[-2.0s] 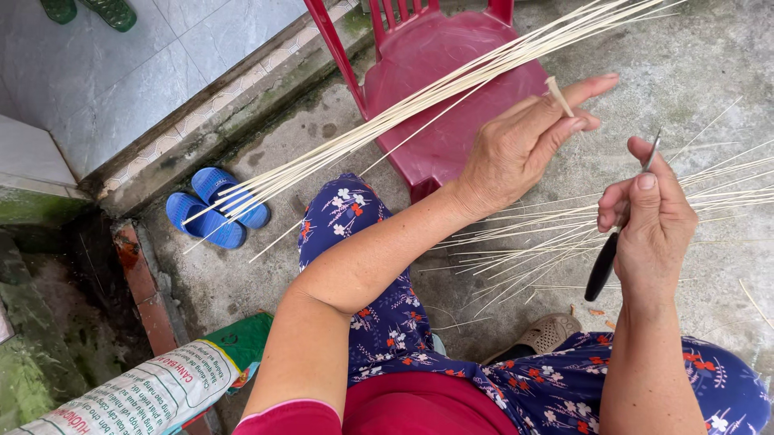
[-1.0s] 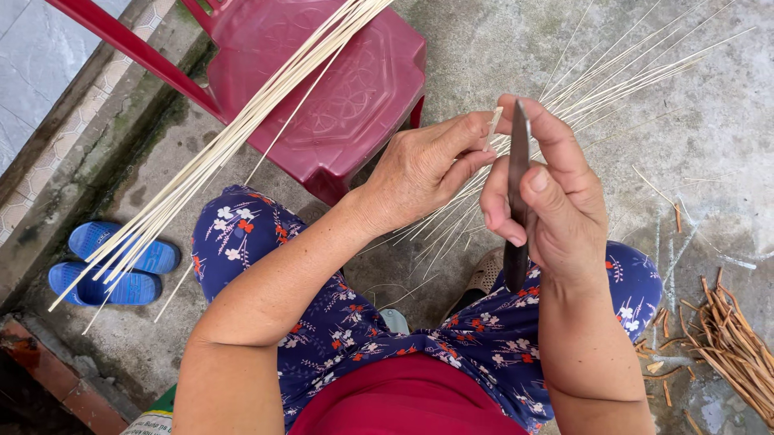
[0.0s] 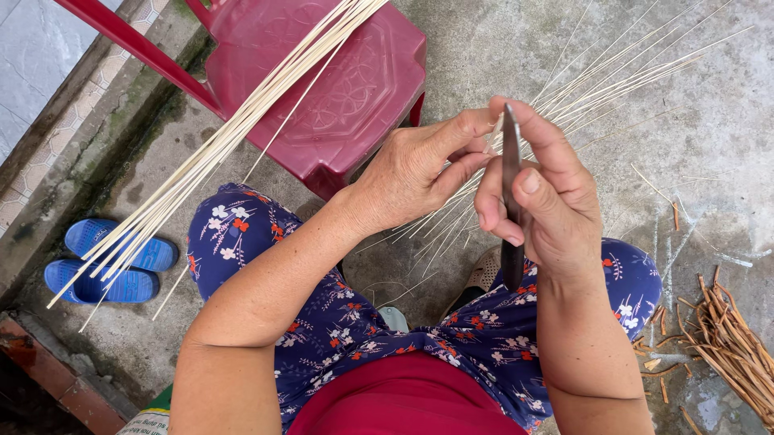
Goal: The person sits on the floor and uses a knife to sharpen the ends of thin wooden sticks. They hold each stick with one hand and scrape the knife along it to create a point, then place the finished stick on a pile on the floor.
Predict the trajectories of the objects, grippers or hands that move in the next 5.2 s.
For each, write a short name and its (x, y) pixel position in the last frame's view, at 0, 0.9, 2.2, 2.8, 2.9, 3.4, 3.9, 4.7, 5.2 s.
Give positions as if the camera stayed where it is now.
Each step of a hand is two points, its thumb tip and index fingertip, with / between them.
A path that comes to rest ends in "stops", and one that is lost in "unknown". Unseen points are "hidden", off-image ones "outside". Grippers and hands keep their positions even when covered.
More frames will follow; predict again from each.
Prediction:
black-handled knife: (510, 197) (509, 196) (496, 196) (495, 192) (488, 190) (482, 157) (484, 156) (507, 190) (512, 192)
thin pale wooden stick: (496, 127) (494, 130) (482, 127) (485, 120) (481, 127) (480, 130) (476, 128) (490, 129) (473, 127)
left hand: (484, 162)/(500, 113) (485, 164)/(499, 120) (480, 140)/(488, 117) (478, 134)/(484, 118) (475, 133)/(478, 121) (473, 140)/(470, 126) (462, 128)/(454, 124) (481, 144)/(485, 109) (474, 140)/(485, 95)
right hand: (529, 174)/(505, 113) (527, 169)/(509, 121) (512, 168)/(492, 120) (503, 163)/(494, 119) (495, 157)/(486, 113) (469, 160)/(484, 112) (474, 159)/(492, 120) (518, 148)/(490, 132) (527, 161)/(509, 102)

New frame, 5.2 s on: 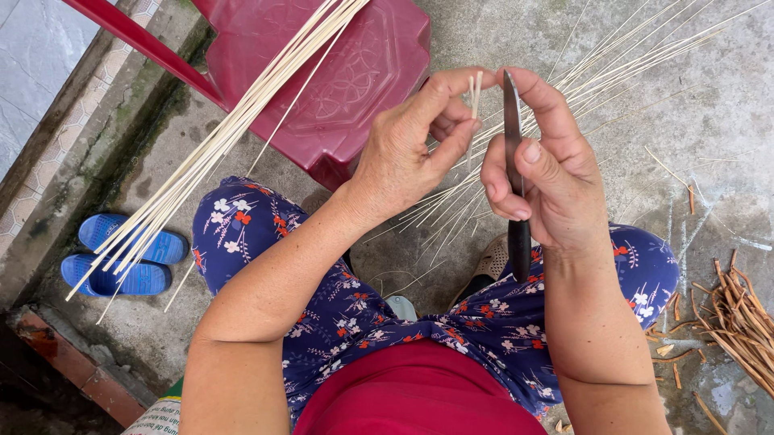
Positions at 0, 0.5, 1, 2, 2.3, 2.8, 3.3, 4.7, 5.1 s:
black-handled knife: (515, 176) (507, 177) (496, 180) (493, 181) (495, 181) (495, 184) (492, 179) (481, 185) (484, 151)
thin pale wooden stick: (474, 109) (483, 112) (472, 106) (468, 106) (469, 104) (468, 104) (474, 98) (468, 102) (483, 86)
left hand: (476, 123)/(486, 74) (483, 133)/(489, 81) (474, 121)/(480, 94) (467, 113)/(468, 98) (474, 114)/(471, 102) (469, 113)/(463, 108) (465, 109)/(460, 106) (449, 97)/(440, 94) (438, 131)/(433, 121)
right hand: (531, 143)/(512, 81) (518, 146)/(502, 91) (507, 150)/(488, 95) (501, 147)/(483, 96) (503, 143)/(483, 91) (502, 143)/(482, 93) (497, 135)/(482, 95) (471, 134)/(462, 105) (454, 142)/(473, 108)

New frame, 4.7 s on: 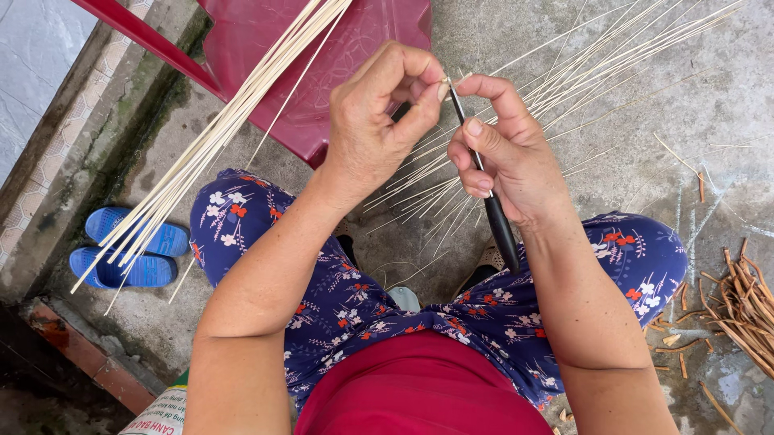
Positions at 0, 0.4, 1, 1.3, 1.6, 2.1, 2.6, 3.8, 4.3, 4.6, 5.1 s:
black-handled knife: (480, 172) (484, 137) (550, 128) (545, 118) (501, 121) (495, 148) (556, 113) (557, 113) (476, 147) (492, 143) (549, 113)
thin pale wooden stick: (466, 85) (481, 68) (519, 78) (508, 94) (477, 104) (468, 129) (482, 124) (448, 160) (411, 179) (424, 168) (427, 177)
left hand: (446, 79)/(437, 77) (436, 116)/(430, 106) (392, 150)/(392, 146) (362, 163)/(360, 119) (449, 140)/(461, 116) (429, 156)/(440, 177) (401, 178)/(407, 200) (389, 199)/(393, 223) (405, 173)/(423, 192) (404, 180)/(411, 203) (365, 228)/(372, 249)
right hand: (469, 119)/(461, 88) (453, 128)/(471, 92) (547, 77)/(561, 52) (535, 86)/(558, 58) (480, 117)/(500, 73) (479, 128)/(485, 88) (549, 74)/(561, 52) (551, 72)/(559, 56) (458, 129)/(465, 107) (474, 121)/(479, 101) (550, 76)/(552, 63)

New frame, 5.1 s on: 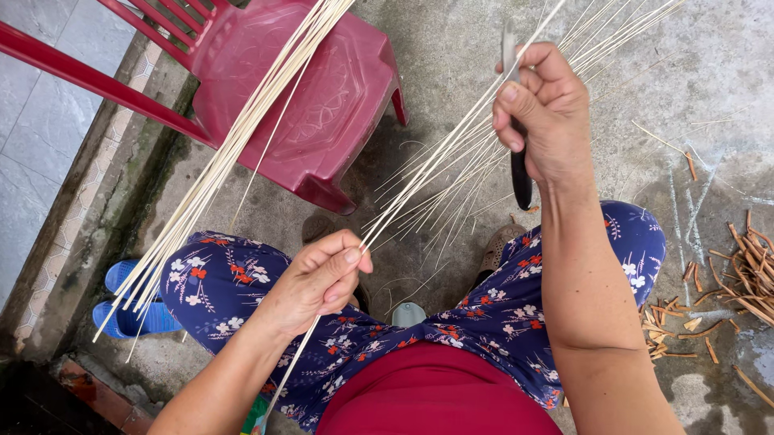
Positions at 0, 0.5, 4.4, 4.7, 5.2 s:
black-handled knife: (514, 116) (572, 107) (584, 77) (554, 71) (408, 276)
left hand: (352, 251)/(362, 271) (281, 301)/(288, 320) unknown
right hand: (507, 81)/(508, 69) (578, 42)/(578, 45) (593, 2)/(591, 10) (541, 20)/(526, 27) (385, 230)/(367, 249)

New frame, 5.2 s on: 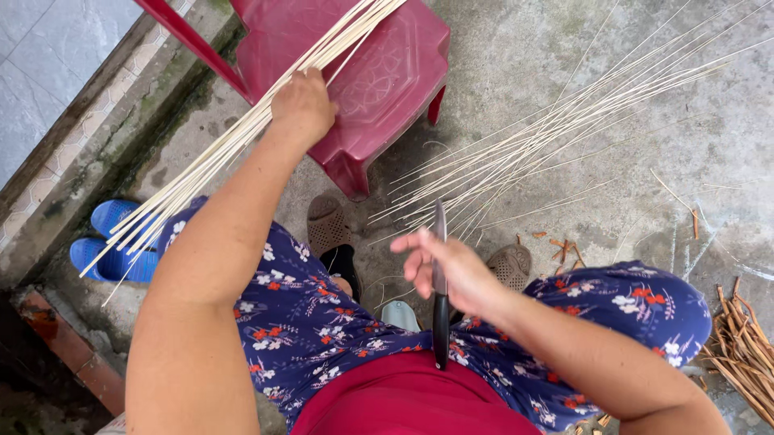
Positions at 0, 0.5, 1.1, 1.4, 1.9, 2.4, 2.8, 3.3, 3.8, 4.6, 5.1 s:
black-handled knife: (440, 285) (443, 225) (425, 199) (432, 207) (497, 156) (463, 175) (549, 132) (500, 154) (549, 127) (526, 143) (524, 143)
thin pale wooden stick: hidden (357, 27) (401, 117) (414, 136) (469, 157) (449, 166) (513, 159) (489, 123) (499, 111) (514, 121) (515, 120)
left hand: (333, 104)/(312, 81) (354, 36)/(366, 40) (395, 36)/(420, 31) (432, 5)/outside (514, 121)/(538, 103) (492, 103)/(514, 61) (497, 214)/(540, 212) (508, 128)/(533, 95) (502, 121)/(518, 99) (514, 131)/(526, 102) (514, 131)/(527, 99)
right hand: (426, 230)/(399, 246) (424, 231)/(410, 235) (410, 210)/(387, 190) (409, 215)/(385, 212) (472, 154)/(460, 159) (445, 168)/(436, 177) (538, 112)/(523, 124) (490, 133)/(482, 150) (562, 146)/(540, 108) (544, 153)/(535, 114) (538, 153)/(532, 118)

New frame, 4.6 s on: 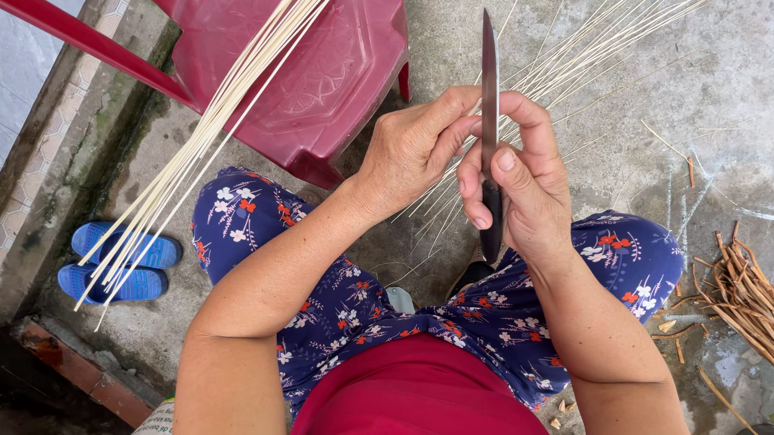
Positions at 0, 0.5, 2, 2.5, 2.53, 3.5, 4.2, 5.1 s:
black-handled knife: (490, 138) (488, 138) (457, 143) (488, 117) (489, 113) (472, 122) (515, 104) (495, 117)
thin pale wooden stick: (476, 111) (477, 112) (461, 107) (435, 125) (429, 129) (375, 135) (364, 151) (347, 196)
left hand: (478, 122)/(487, 90) (477, 122)/(486, 88) (457, 113)/(456, 94) (293, 198)/(284, 197) (268, 216)/(259, 213) (218, 330)/(216, 271) (343, 169)/(349, 161) (388, 196)/(372, 129)
right hand: (508, 150)/(497, 103) (501, 150)/(495, 107) (464, 146)/(458, 99) (482, 110)/(491, 69) (485, 109)/(495, 67) (454, 130)/(464, 95) (497, 108)/(545, 58) (477, 126)/(501, 84)

